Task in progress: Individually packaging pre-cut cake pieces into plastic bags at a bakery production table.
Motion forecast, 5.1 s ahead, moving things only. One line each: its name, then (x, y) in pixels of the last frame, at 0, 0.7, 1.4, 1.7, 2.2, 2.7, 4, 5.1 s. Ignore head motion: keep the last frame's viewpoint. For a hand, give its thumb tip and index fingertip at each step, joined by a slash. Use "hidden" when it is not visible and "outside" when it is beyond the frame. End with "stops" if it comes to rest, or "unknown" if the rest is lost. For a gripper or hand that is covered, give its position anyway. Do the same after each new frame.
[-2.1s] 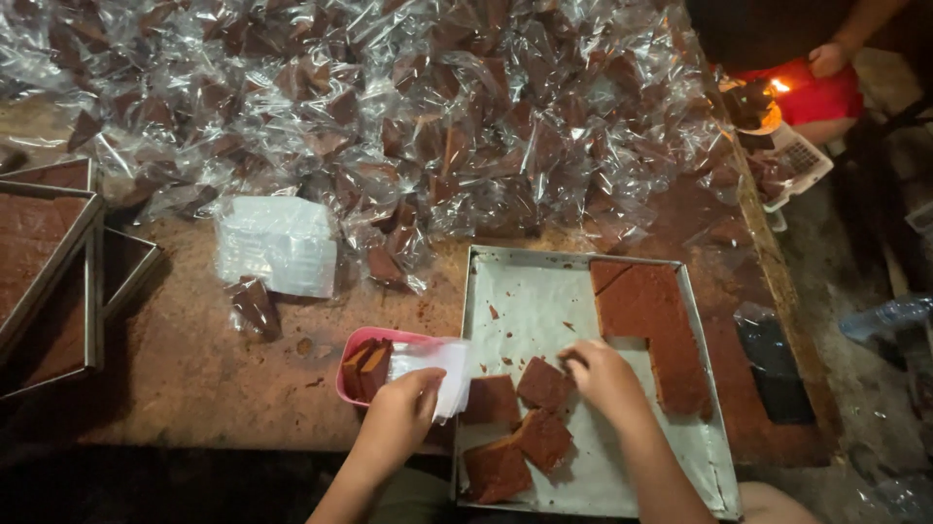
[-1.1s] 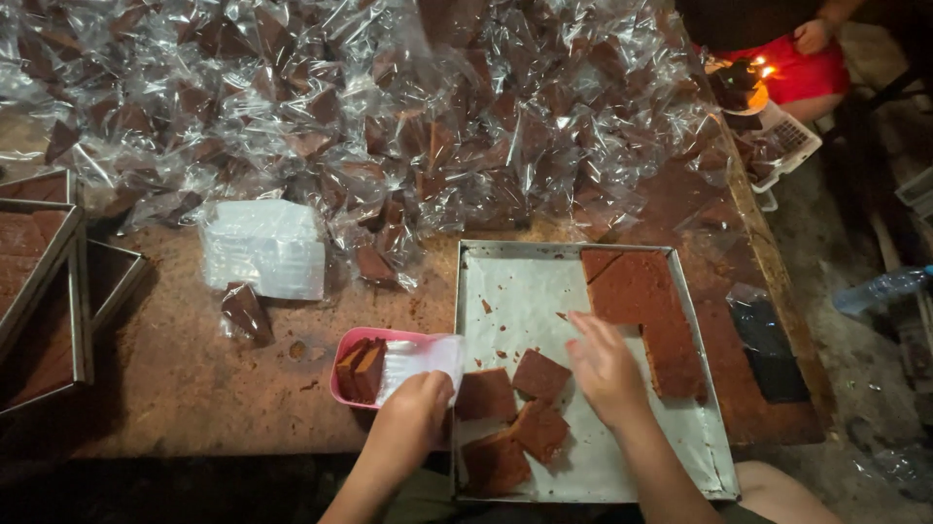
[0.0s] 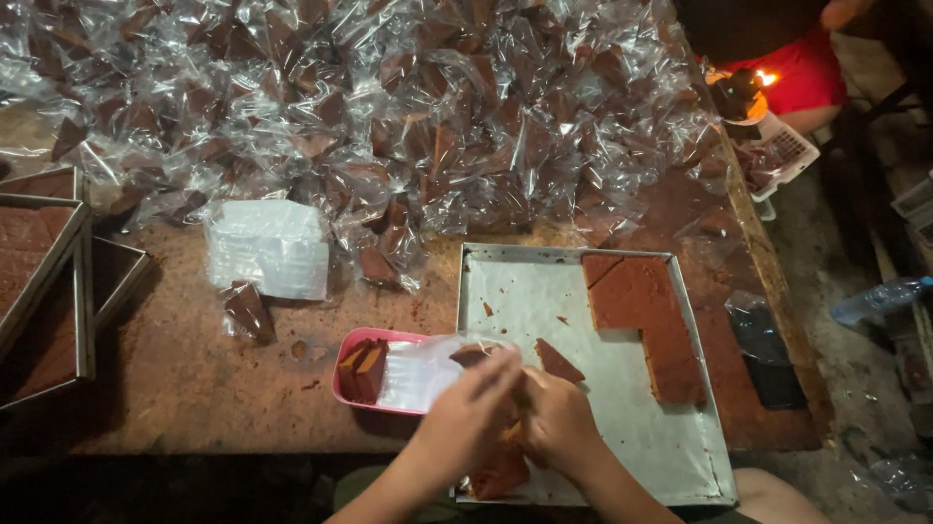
triangular brown cake piece: (558, 362) (551, 370) (493, 390) (467, 370) hidden hidden hidden hidden
triangular brown cake piece: (496, 388) (496, 388) (492, 386) (490, 385) (487, 383) (508, 360) (527, 389) hidden
triangular brown cake piece: (535, 426) (535, 426) (535, 426) (535, 426) (535, 426) (535, 426) (535, 426) (480, 386)
small clear plastic bag: hidden (441, 369) (464, 369) (460, 370) hidden hidden hidden hidden
small clear plastic bag: hidden hidden hidden hidden (436, 364) (435, 358) (524, 389) hidden
left hand: (521, 390)/(530, 368) (437, 392)/(442, 383) (479, 411)/(498, 363) (493, 428)/(512, 394) (453, 401)/(446, 398) (449, 397)/(467, 354) (461, 403)/(461, 380) (454, 393)/(469, 350)
right hand: (511, 397)/(495, 353) (539, 384)/(557, 331) (505, 409)/(493, 385) (496, 387)/(501, 324) (488, 399)/(483, 345) (537, 377)/(517, 355) (552, 375)/(518, 368) (499, 403)/(471, 378)

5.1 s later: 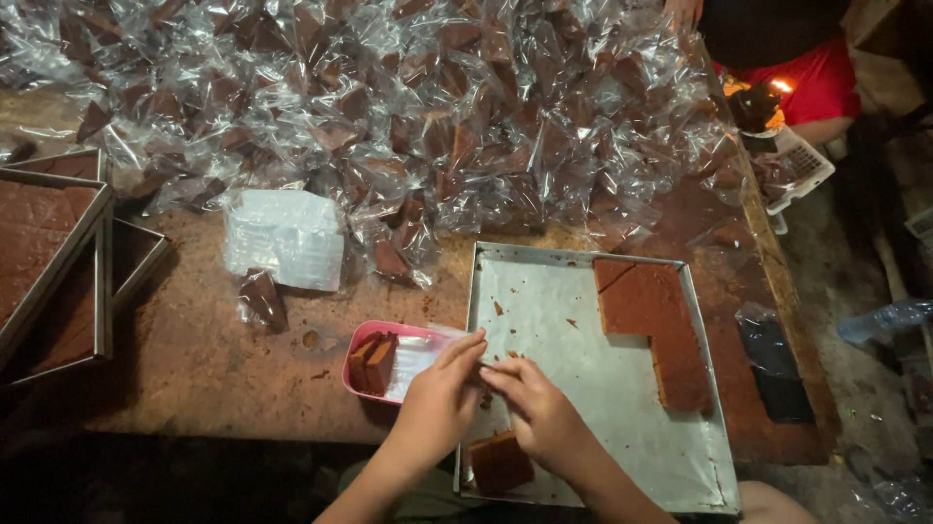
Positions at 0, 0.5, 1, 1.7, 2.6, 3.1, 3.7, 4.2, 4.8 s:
small clear plastic bag: (452, 346) (466, 360) (533, 414) hidden hidden hidden hidden hidden hidden
left hand: (468, 386)/(484, 345) (487, 410)/(509, 357) (517, 443)/(545, 424) (458, 383)/(463, 377) (459, 398)/(448, 393) (468, 404)/(489, 376) (515, 441)/(537, 411) (446, 381)/(449, 368) (462, 386)/(463, 381)
right hand: (513, 398)/(486, 372) (515, 412)/(507, 388) (558, 411)/(540, 390) (556, 414)/(575, 389) (544, 392)/(554, 339) (544, 419)/(548, 413) (564, 418)/(528, 414) (493, 424)/(505, 401) (521, 433)/(519, 455)

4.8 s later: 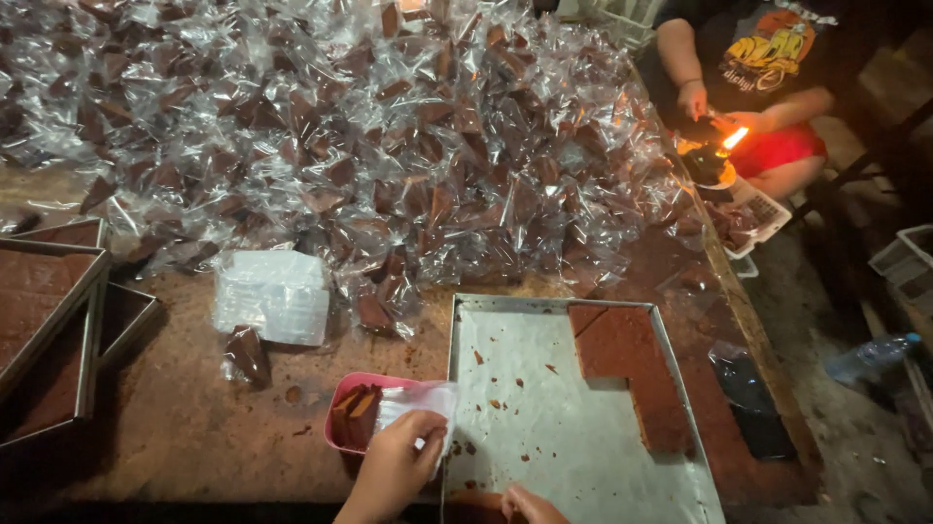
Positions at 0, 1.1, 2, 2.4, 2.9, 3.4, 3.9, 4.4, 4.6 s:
triangular brown cake piece: (475, 507) hidden hidden (528, 443) (479, 440) (492, 437) (546, 358) hidden hidden
small clear plastic bag: hidden hidden (434, 417) (442, 407) (444, 404) (456, 408) (546, 361) hidden hidden
left hand: (443, 432)/(444, 427) (477, 446)/(490, 408) (421, 436)/(432, 430) (463, 450)/(488, 408) (465, 450)/(479, 401) (479, 456)/(495, 405) (464, 456)/(468, 426) (416, 436)/(412, 437) (436, 437)/(439, 425)
right hand: (506, 483)/(505, 507) (517, 471)/(493, 428) (483, 508)/(494, 514) (523, 461)/(538, 435) (495, 465)/(488, 460) (510, 471)/(504, 462) (576, 432)/(563, 393) outside/(431, 521) (512, 443)/(525, 409)

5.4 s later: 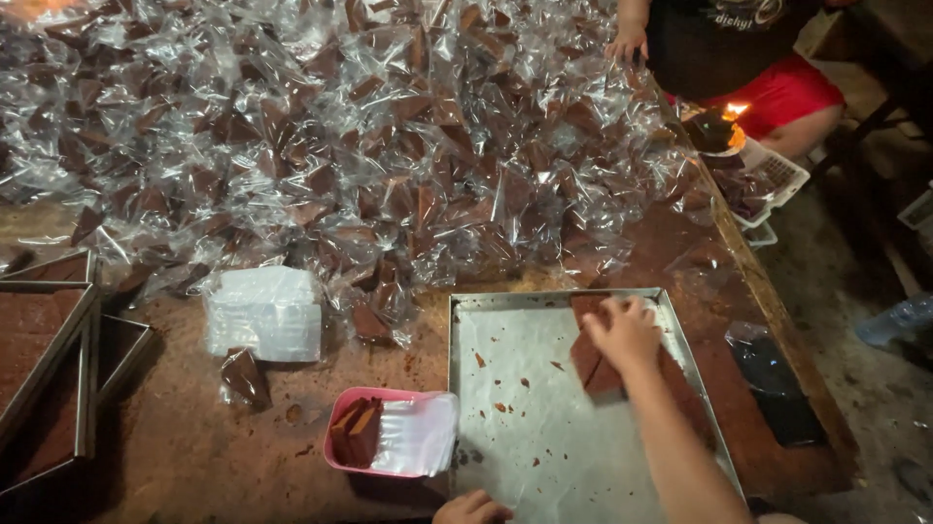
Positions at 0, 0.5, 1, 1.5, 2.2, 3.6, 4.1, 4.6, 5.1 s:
triangular brown cake piece: hidden hidden (609, 416) (638, 396) (534, 436) hidden hidden hidden hidden
triangular brown cake piece: hidden hidden hidden (606, 404) (606, 404) (509, 450) hidden hidden hidden
triangular brown cake piece: hidden hidden (605, 450) (605, 450) (605, 450) (605, 450) (594, 446) (509, 445) (486, 436)
triangular brown cake piece: hidden (581, 434) (566, 418) stops
pre-cut brown cake section: (605, 364) (511, 504) stops
small clear plastic bag: hidden hidden hidden (506, 437) (527, 437) hidden hidden hidden hidden
small clear plastic bag: hidden hidden hidden hidden hidden hidden (431, 423) (443, 414) (482, 437)
left hand: (508, 520)/(507, 512) outside/(505, 515) (503, 523)/(502, 518) (500, 472)/(516, 450) (547, 513)/(570, 476) (492, 479)/(510, 421) (435, 454)/(425, 454) (468, 462)/(490, 410) (525, 510)/(546, 466)
right hand: (581, 319)/(599, 309) (596, 448)/(597, 418) (616, 432)/(600, 413) (633, 409)/(640, 391) (565, 460)/(549, 431) (535, 469)/(497, 429) (587, 424)/(591, 370) (537, 480)/(505, 448) (515, 474)/(497, 426)

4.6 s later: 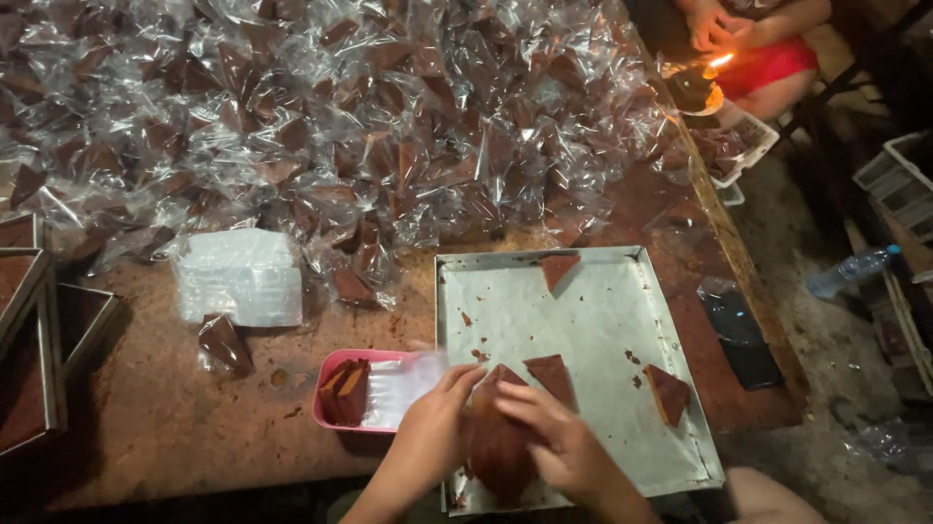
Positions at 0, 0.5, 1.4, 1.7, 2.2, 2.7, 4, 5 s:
triangular brown cake piece: (557, 271) (557, 271) (557, 271) (557, 271) (557, 271) (557, 271) (557, 271) (464, 392)
triangular brown cake piece: (666, 393) (666, 393) (666, 393) (666, 393) (666, 393) (666, 393) (535, 334) hidden
triangular brown cake piece: (497, 400) (475, 393) hidden hidden hidden hidden hidden hidden
triangular brown cake piece: (550, 374) (550, 374) (534, 366) (480, 390) (503, 395) (550, 404) hidden hidden
small clear plastic bag: (434, 373) (474, 393) hidden hidden hidden hidden hidden hidden
small clear plastic bag: hidden hidden (423, 384) (443, 363) (496, 389) (550, 407) hidden hidden
small clear plastic bag: hidden hidden hidden hidden hidden (424, 374) (535, 352) hidden
small clear plastic bag: hidden hidden hidden hidden hidden hidden (420, 383) (444, 377)
left hand: (461, 417)/(481, 368) (518, 458)/(538, 418) (427, 402)/(430, 394) (465, 415)/(476, 357) (484, 414)/(495, 373) (455, 416)/(470, 392) (447, 417)/(442, 391) (442, 424)/(479, 378)
right hand: (528, 431)/(499, 402) (507, 426)/(488, 383) (537, 374)/(539, 366) (505, 420)/(477, 387) (533, 419)/(526, 398) (583, 406)/(558, 391) (565, 364)/(543, 334) (496, 410)/(486, 398)

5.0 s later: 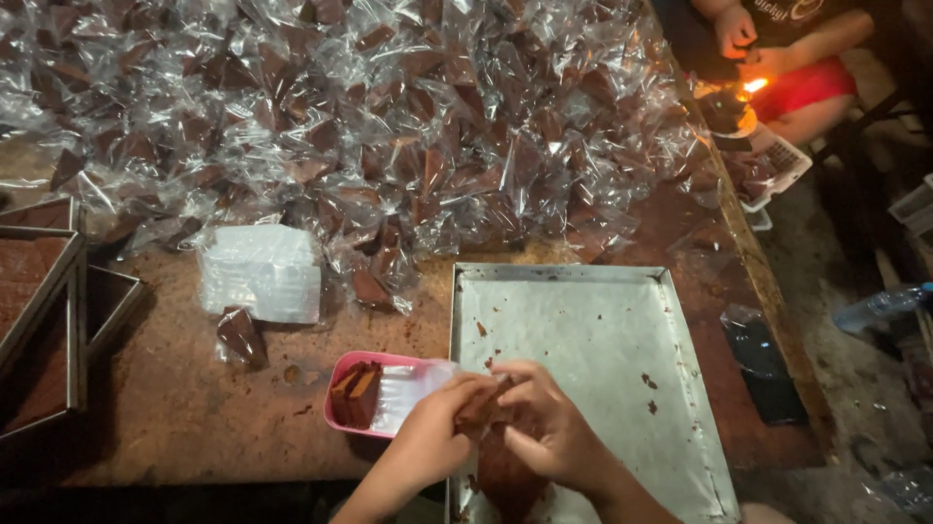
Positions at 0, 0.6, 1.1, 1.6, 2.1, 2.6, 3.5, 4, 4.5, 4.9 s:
triangular brown cake piece: (478, 406) (522, 406) hidden hidden hidden hidden hidden hidden hidden hidden
triangular brown cake piece: hidden hidden (533, 384) (497, 403) hidden hidden hidden hidden hidden hidden
triangular brown cake piece: hidden hidden hidden hidden hidden hidden (535, 407) (490, 405) hidden hidden
pre-cut brown cake section: (509, 477) (509, 477) (509, 477) (509, 477) (509, 477) (509, 477) (509, 477) (509, 477) (505, 490) (472, 425)
small clear plastic bag: (459, 390) (525, 415) hidden hidden hidden hidden hidden hidden hidden hidden
small clear plastic bag: hidden hidden (438, 392) (494, 402) hidden hidden hidden hidden hidden hidden
small clear plastic bag: hidden hidden hidden hidden hidden hidden (434, 392) (490, 405) hidden hidden
left hand: (454, 437)/(494, 392) (481, 442)/(498, 421) (455, 425)/(460, 424) (500, 475)/(536, 437) (443, 424)/(439, 423) (478, 438)/(496, 389) (438, 416)/(447, 401) (513, 480)/(534, 445) (446, 427)/(444, 423) (456, 427)/(473, 382)
right hand: (511, 428)/(502, 416) (542, 403)/(524, 371) (529, 406)/(539, 388) (524, 413)/(516, 387) (490, 414)/(490, 424) (509, 430)/(494, 414) (537, 425)/(533, 411) (510, 450)/(486, 386) (474, 438)/(507, 446) (491, 430)/(479, 403)

